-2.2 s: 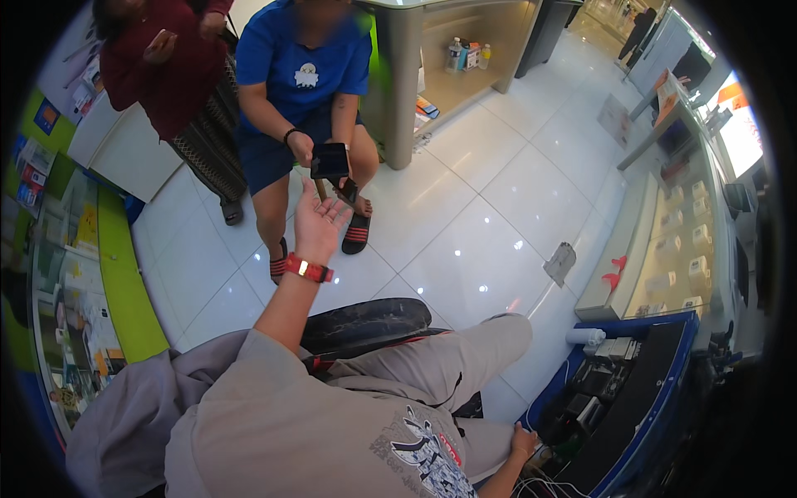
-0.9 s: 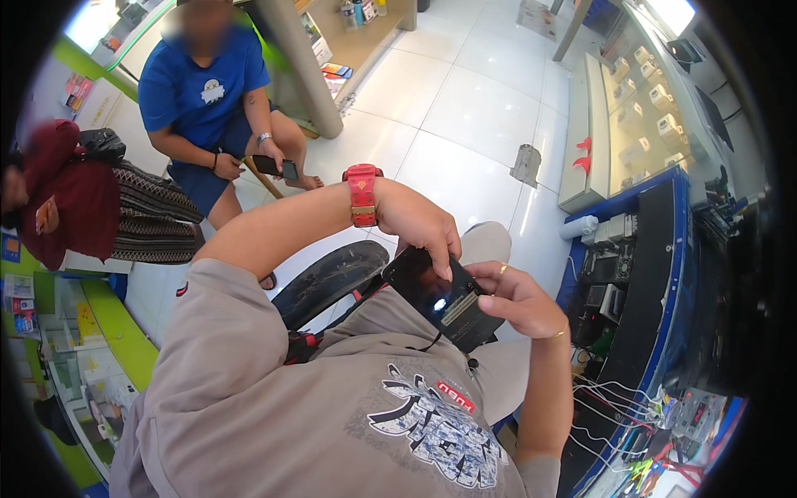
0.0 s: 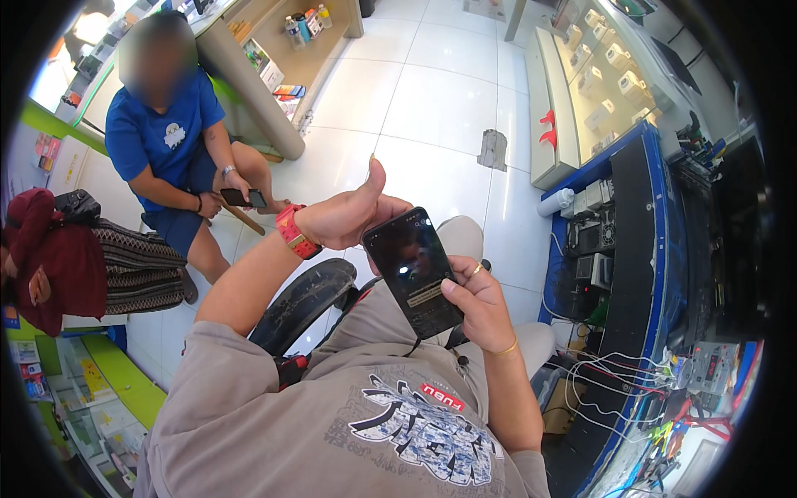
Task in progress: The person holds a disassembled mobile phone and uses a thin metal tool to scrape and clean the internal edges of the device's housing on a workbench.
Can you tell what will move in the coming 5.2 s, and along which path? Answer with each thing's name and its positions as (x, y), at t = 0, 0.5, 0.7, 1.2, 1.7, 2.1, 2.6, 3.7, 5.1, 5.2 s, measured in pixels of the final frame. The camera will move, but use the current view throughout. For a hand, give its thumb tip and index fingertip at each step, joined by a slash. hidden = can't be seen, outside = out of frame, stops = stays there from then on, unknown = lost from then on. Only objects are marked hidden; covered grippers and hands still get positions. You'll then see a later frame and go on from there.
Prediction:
black smartphone with open back: (415, 273) (417, 268) (419, 266) (483, 228) (491, 219) (470, 247) (440, 240) (479, 269) (577, 454) (577, 458)
left hand: (370, 156)/(420, 235) (344, 167)/(419, 218) (337, 182)/(417, 219) (437, 279)/(442, 229) (482, 285)/(517, 207) (414, 208)/(470, 223) (418, 205)/(464, 211) (450, 231)/(492, 253) (588, 414)/(573, 443) (589, 421)/(572, 446)
right hand: (444, 284)/(434, 260) (444, 279)/(435, 256) (447, 278)/(438, 255) (493, 249)/(496, 228) (502, 252)/(507, 230) (488, 265)/(490, 245) (434, 296)/(463, 234) (499, 289)/(492, 266) (555, 461)/(566, 456) (559, 461)/(569, 456)

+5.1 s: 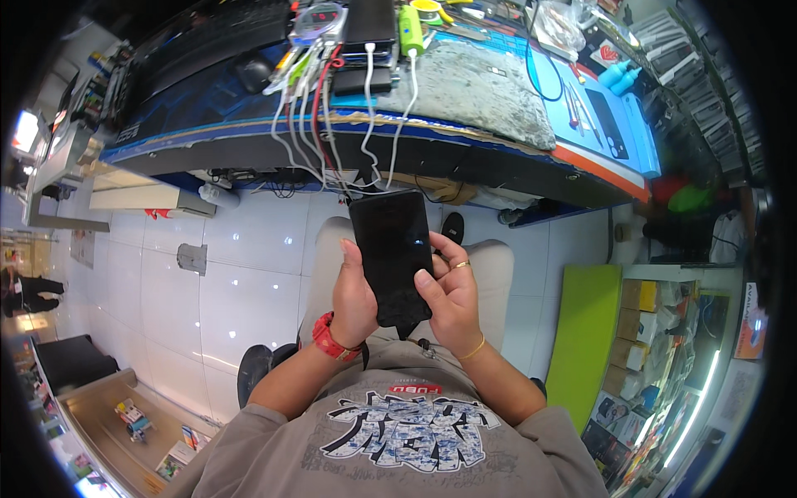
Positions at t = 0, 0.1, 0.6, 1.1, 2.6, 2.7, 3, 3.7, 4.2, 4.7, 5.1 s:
black smartphone with open back: (394, 258) (409, 244) (481, 105) (454, 120) (402, 217) (402, 217) (403, 217) (416, 238) (433, 234) (445, 226) (480, 126)
small SIM card tray: (479, 82) (479, 82) (479, 82) (479, 82) (494, 81) (494, 80) (465, 186) (459, 229) (463, 213) hidden hidden
left hand: (338, 238)/(402, 231) (356, 225)/(415, 220) (439, 175)/(448, 183) (486, 174)/(432, 114) (386, 222)/(418, 177) (384, 223)/(417, 178) (394, 216)/(422, 184) (410, 240)/(439, 216) (399, 244)/(445, 202) (423, 236)/(463, 189) (517, 154)/(490, 97)
right hand: (418, 276)/(425, 238) (425, 260)/(432, 224) (516, 133)/(514, 108) (492, 140)/(491, 112) (495, 83)/(500, 78) (495, 84)/(499, 80) (479, 189)/(473, 180) (483, 239)/(482, 239) (473, 223)/(481, 221) (483, 240)/(485, 208) (490, 189)/(506, 144)

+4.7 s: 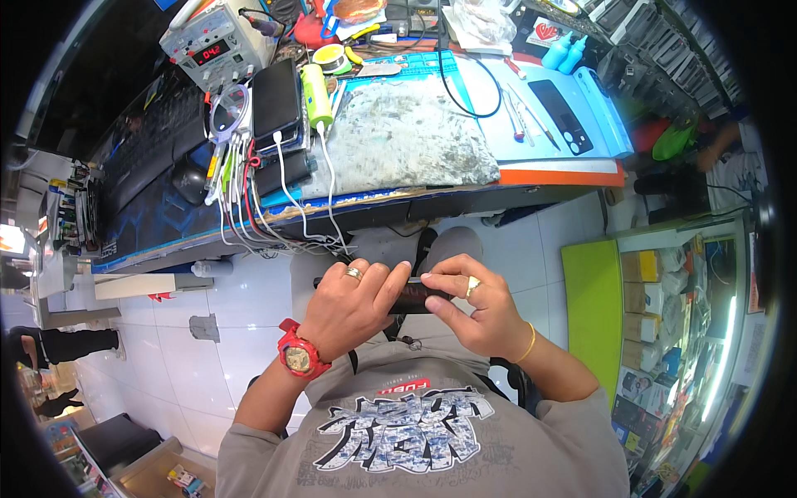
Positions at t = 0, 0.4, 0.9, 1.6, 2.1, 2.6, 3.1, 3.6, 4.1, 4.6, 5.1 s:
black smartphone with open back: (396, 296) (408, 184) (394, 149) stops
thin metal screwdriver with red cap: (513, 116) (513, 116) (513, 116) (507, 113) (536, 85) (411, 83) (380, 93) (400, 102) (402, 103) (402, 103) (368, 101)
left hand: (383, 302)/(404, 259) (449, 211)/(411, 148) (395, 213)/(394, 197) (398, 209)/(384, 169) (394, 208)/(374, 164) (400, 231)/(381, 183) stops
right hand: (432, 307)/(427, 277) (434, 248)/(437, 201) (429, 161)/(412, 138) (509, 138)/(516, 129) (549, 100)/(551, 98) (402, 96)/(402, 75) (377, 95)/(382, 72) (397, 105)/(409, 77) (399, 106)/(409, 81) (398, 106)/(408, 80) (364, 115)/(359, 79)

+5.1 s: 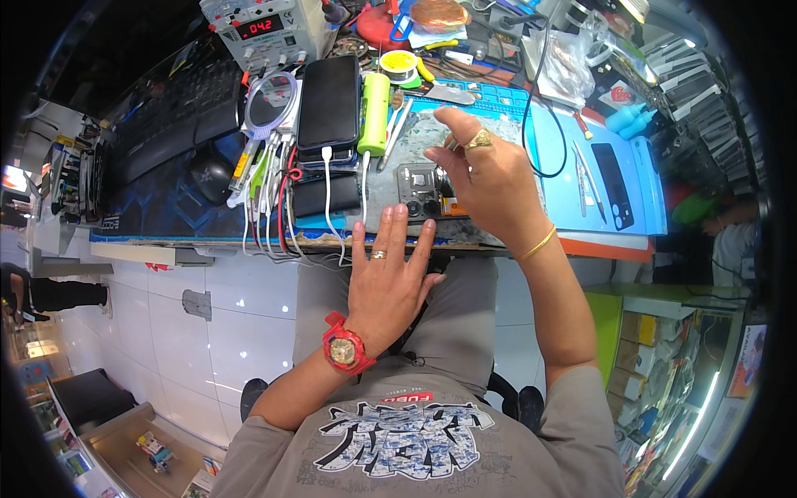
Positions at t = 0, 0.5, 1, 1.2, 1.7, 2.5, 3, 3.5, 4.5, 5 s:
thin metal screwdriver with red cap: (450, 144) (450, 136) (452, 139) (452, 137) (452, 138) (455, 123) (463, 126) (490, 163) (460, 155) (460, 150)
right hand: (434, 153)/(440, 111) (435, 148)/(433, 93) (439, 142)/(444, 92) (440, 144)/(443, 90) (440, 147)/(442, 95) (439, 126)/(460, 79) (447, 129)/(473, 82) (472, 167)/(505, 120) (437, 170)/(442, 112) (442, 165)/(449, 110)

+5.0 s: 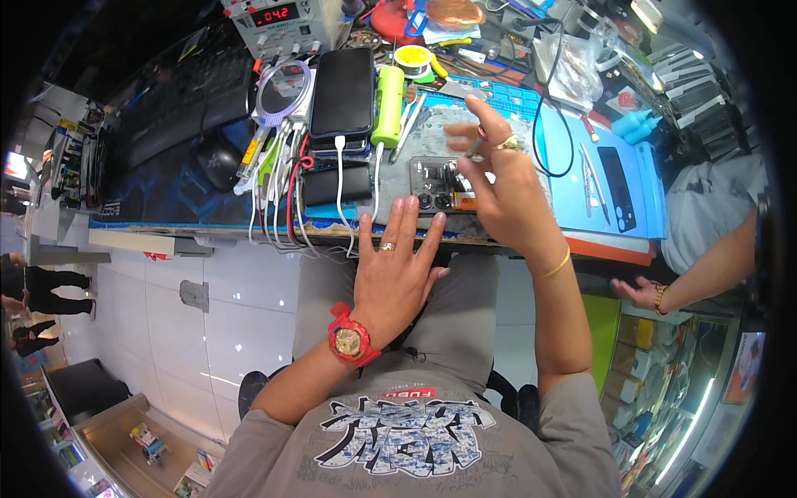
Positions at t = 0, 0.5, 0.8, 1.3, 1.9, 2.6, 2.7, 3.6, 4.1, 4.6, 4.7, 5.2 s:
thin metal screwdriver with red cap: (474, 146) (466, 150) (465, 124) (463, 119) (472, 153) (466, 158) (462, 159) (434, 158) (441, 147) (469, 113) (458, 109) (469, 112)
right hand: (456, 159)/(466, 105) (457, 167)/(457, 107) (448, 133)/(469, 82) (449, 122)/(473, 77) (450, 165)/(481, 110) (445, 170)/(475, 115) (441, 173)/(463, 115) (413, 165)/(424, 109) (426, 164)/(425, 108) (454, 119)/(474, 73) (445, 115)/(467, 70) (449, 119)/(475, 74)

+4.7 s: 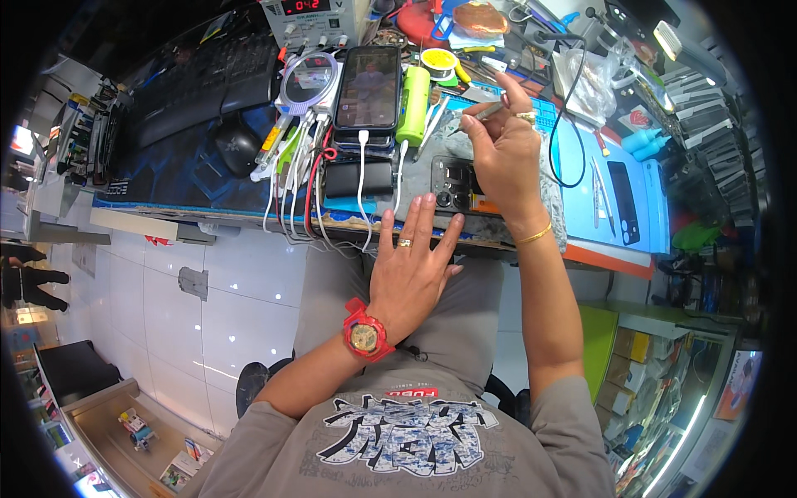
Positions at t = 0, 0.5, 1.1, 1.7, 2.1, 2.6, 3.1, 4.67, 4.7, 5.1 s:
thin metal screwdriver with red cap: (481, 115) (491, 118) (519, 186) (515, 192) (514, 199) (527, 226) (520, 214) (520, 210) stops
right hand: (468, 119)/(493, 78) (472, 123)/(500, 82) (499, 190)/(539, 143) (499, 198)/(536, 149) (497, 207)/(536, 159) (505, 226)/(557, 197) (500, 218)/(549, 182) (500, 214)/(547, 175) (500, 215)/(547, 175) (497, 211)/(542, 169)

